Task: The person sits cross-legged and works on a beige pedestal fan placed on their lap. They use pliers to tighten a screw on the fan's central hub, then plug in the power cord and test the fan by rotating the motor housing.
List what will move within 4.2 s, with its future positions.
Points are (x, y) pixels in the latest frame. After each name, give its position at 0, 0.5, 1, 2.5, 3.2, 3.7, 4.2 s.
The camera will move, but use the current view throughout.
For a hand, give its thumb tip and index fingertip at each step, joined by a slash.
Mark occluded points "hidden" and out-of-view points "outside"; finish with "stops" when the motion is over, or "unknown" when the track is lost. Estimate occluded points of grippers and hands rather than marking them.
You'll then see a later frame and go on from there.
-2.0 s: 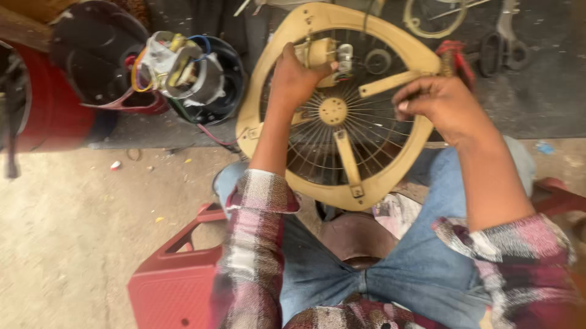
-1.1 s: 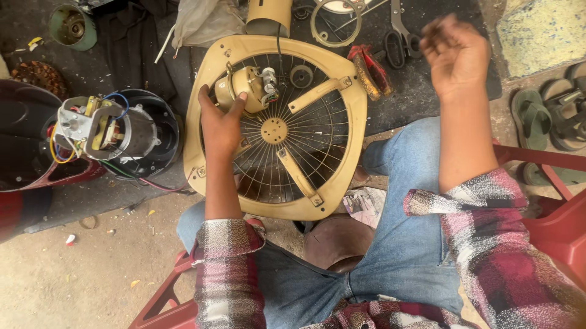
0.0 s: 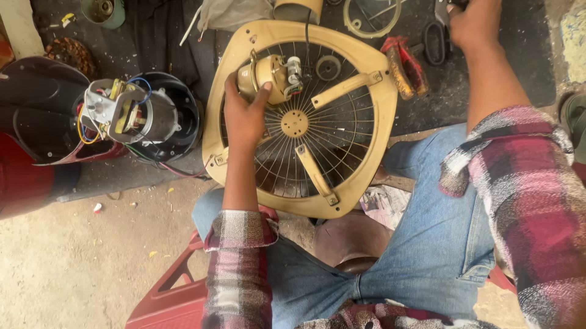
beige fan motor: (268, 79) (270, 82) (281, 80) (293, 103) (292, 95) (304, 93) (297, 93)
beige cylindrical motor cover: (298, 9) (298, 9) (298, 9) (298, 9) (324, 45) hidden hidden
left hand: (268, 87)/(236, 72) (269, 88)/(232, 77) (296, 83)/(242, 67) (267, 109)/(278, 84) (257, 103)/(273, 77) (272, 100)/(288, 73) (277, 99)/(283, 72)
right hand: (450, 5)/outside (471, 35)/(468, 41) (339, 128)/(343, 120) (342, 120)/(336, 113) (341, 63)/(339, 44) unknown

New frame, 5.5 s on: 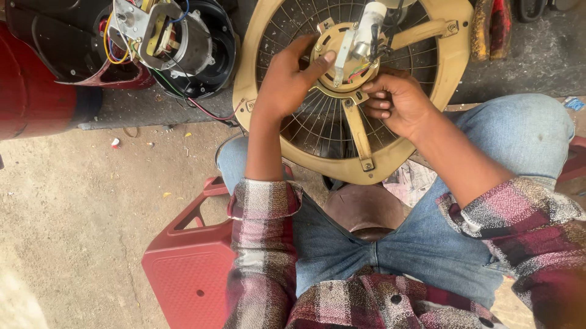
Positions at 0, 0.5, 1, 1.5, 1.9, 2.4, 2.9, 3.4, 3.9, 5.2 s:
beige fan frame with wire grille: (346, 84) (346, 84) (346, 84) (346, 84) (346, 89) (342, 91) (341, 90) (341, 92) (336, 95) (338, 87)
left hand: (331, 58)/(316, 38) (339, 102)/(341, 108) (303, 88)/(306, 89) (312, 92)/(317, 94) (290, 80)/(297, 82) (292, 79)/(294, 76) (299, 79)/(292, 74) stops
right hand: (369, 87)/(372, 85) (368, 90)/(366, 90) (366, 98)/(366, 95) (361, 95)/(362, 95) (361, 94)/(364, 94) (359, 98)/(363, 94) (361, 97)/(368, 95) (371, 103)/(374, 90) (333, 141)/(327, 140) (538, 50)/(547, 43)

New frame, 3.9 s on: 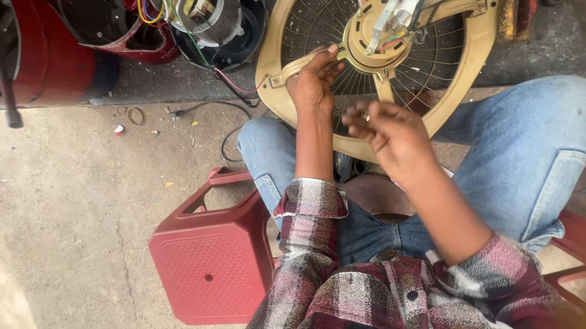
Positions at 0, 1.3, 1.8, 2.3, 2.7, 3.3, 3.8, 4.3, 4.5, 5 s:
beige fan motor: (379, 37) (376, 35) (376, 39) (377, 38) (377, 25) (417, 15) (418, 16) (418, 20) (419, 20) (385, 9)
beige fan frame with wire grille: (375, 58) (373, 52) (375, 59) (374, 58) (368, 58) (364, 60) (359, 61) (358, 62) (359, 62) (361, 58)
small metal screw: (366, 117) hidden hidden (335, 98) (344, 60) (330, 52) (328, 53) (326, 53) (328, 52) hidden
right hand: (370, 107)/(364, 106) (578, 25)/outside (369, 99)/(371, 89) (338, 104)/(338, 91) (354, 64)/(350, 50) (341, 44)/(324, 10) (345, 48)/(329, 28) (345, 47)/(331, 26) (349, 50)/(336, 35) (345, 52)/(334, 32)

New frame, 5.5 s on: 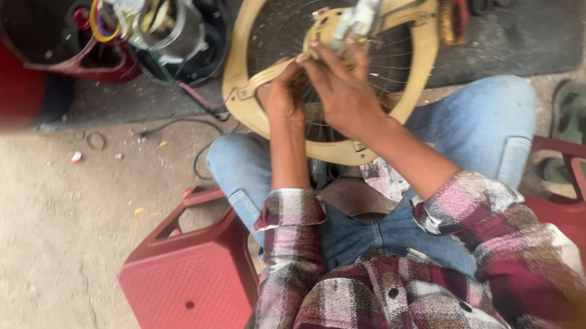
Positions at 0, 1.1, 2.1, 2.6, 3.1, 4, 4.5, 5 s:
beige fan motor: (341, 35) (334, 45) stops
right hand: (325, 84)/(303, 55) (425, 69)/(433, 63) (304, 67)/(300, 63) (305, 64)/(302, 60) (306, 67)/(305, 62) (303, 64)/(303, 57) (302, 62)/(301, 57) (299, 60)/(299, 52)

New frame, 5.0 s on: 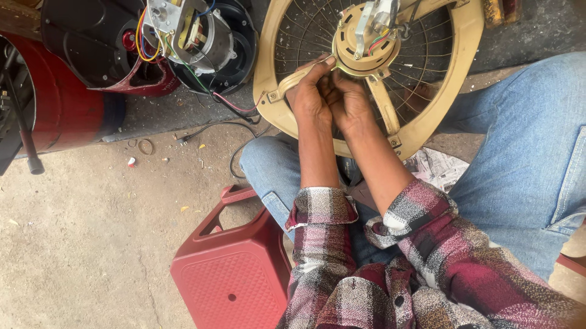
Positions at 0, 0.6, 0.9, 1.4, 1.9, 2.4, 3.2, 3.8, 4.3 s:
right hand: (331, 62)/(330, 53) (335, 61)/(339, 48) (336, 60)/(335, 47) (342, 69)/(336, 58) (339, 75)/(335, 59) (337, 76)/(333, 54) (342, 61)/(342, 47) (344, 60)/(338, 47) (342, 59)/(336, 49)

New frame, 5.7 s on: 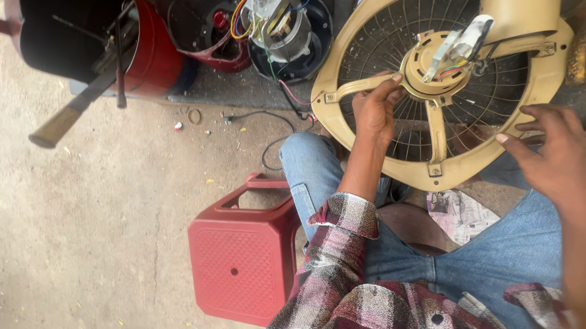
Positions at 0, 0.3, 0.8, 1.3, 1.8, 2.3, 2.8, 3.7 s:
beige fan motor: (438, 66) (434, 65) (431, 71) (434, 66) (438, 66) (446, 87) (446, 88) (451, 82)
beige fan frame with wire grille: (438, 84) (433, 87) (429, 93) (433, 83) (437, 81) (444, 97) (444, 100) (454, 96)
left hand: (395, 80)/(391, 74) (378, 97)/(381, 89) (395, 87)/(386, 68) (394, 87)/(389, 67) (399, 86)/(394, 69) (404, 116)/(402, 101) (390, 106)/(400, 107) (479, 138)/(465, 138)
right hand: (499, 136)/(523, 109) (513, 129)/(536, 110) outside outside (510, 133)/(563, 100) (526, 144)/(570, 106) (539, 123)/outside (499, 152)/(511, 121)

